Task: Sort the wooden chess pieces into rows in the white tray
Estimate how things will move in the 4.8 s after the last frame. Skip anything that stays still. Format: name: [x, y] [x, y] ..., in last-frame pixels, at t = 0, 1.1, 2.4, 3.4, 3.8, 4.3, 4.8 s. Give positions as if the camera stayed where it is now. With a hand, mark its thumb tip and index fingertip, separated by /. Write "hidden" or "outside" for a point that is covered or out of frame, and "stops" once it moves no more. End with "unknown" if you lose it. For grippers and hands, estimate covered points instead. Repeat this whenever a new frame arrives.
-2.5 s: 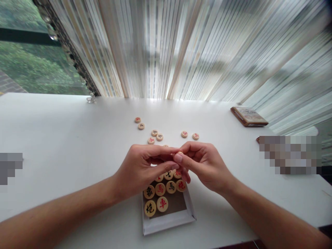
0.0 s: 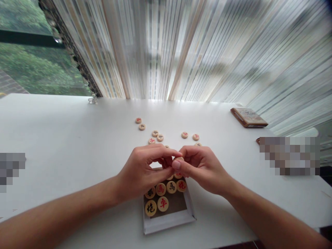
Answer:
round wooden chess piece with black chariot character: [177, 162] [178, 160] [174, 157] [192, 193] [180, 204] [177, 205] [174, 202]
left hand: [178, 168]/[183, 159] [181, 169]/[182, 156] [174, 160]/[176, 157] [156, 142]/[162, 141] stops
right hand: [169, 170]/[178, 170] [175, 158]/[183, 172] [171, 164]/[168, 154] [192, 200]/[190, 194] [185, 211]/[177, 206] [179, 208]/[175, 211] [176, 204]/[171, 208]

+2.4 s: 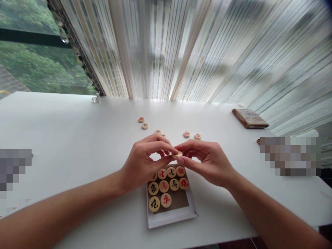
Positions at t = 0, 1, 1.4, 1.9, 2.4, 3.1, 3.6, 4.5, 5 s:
round wooden chess piece with black chariot character: [177, 155] [194, 190] [183, 201] [179, 201] [177, 199] stops
round wooden chess piece with black chariot character: hidden hidden hidden hidden hidden [145, 150] [149, 148] [173, 149] [173, 147]
left hand: [177, 158]/[179, 155] [160, 141]/[165, 140] [159, 139]/[164, 139] [159, 139]/[164, 139] [159, 139]/[164, 139] [149, 140]/[147, 139] [151, 153]/[150, 153] [179, 156]/[177, 150] [178, 153]/[178, 149]
right hand: [175, 162]/[171, 152] [194, 197]/[192, 191] [187, 207]/[180, 203] [181, 205]/[177, 208] [179, 200]/[174, 204] [178, 122]/[178, 126] [182, 134]/[179, 135] [171, 151]/[173, 153] [169, 154]/[173, 151]

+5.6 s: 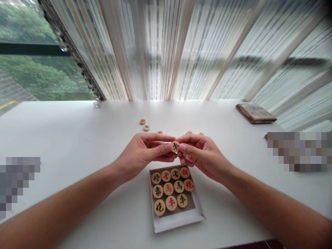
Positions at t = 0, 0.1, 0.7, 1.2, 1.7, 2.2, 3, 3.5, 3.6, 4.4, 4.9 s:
left hand: [177, 147]/[178, 140] [177, 146]/[178, 140] [181, 159]/[183, 144] [181, 162]/[183, 149] [182, 161]/[182, 147] [183, 166]/[185, 151] [179, 156]/[180, 144] [177, 151]/[171, 136] [178, 152]/[171, 136] [176, 153]/[173, 138] [177, 155]/[179, 144]
right hand: [178, 147]/[175, 145] [178, 148]/[175, 144] [173, 161]/[175, 150] [175, 151]/[177, 155] [173, 164]/[177, 153] [172, 163]/[180, 159] [176, 158]/[174, 153] [172, 155]/[176, 143] [173, 155]/[177, 144] [175, 155]/[175, 148] [174, 156]/[173, 145]

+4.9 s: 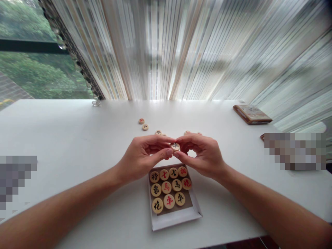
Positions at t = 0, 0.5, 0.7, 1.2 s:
round wooden chess piece with black chariot character: [175, 147] [175, 146] [175, 147] [177, 155]
left hand: [175, 153]/[178, 143] [176, 153]/[179, 146] [177, 158]/[179, 141] [177, 160]/[179, 152]
right hand: [173, 154]/[172, 144] [173, 150]/[174, 155] [175, 147]/[176, 159] [167, 166]/[176, 163]

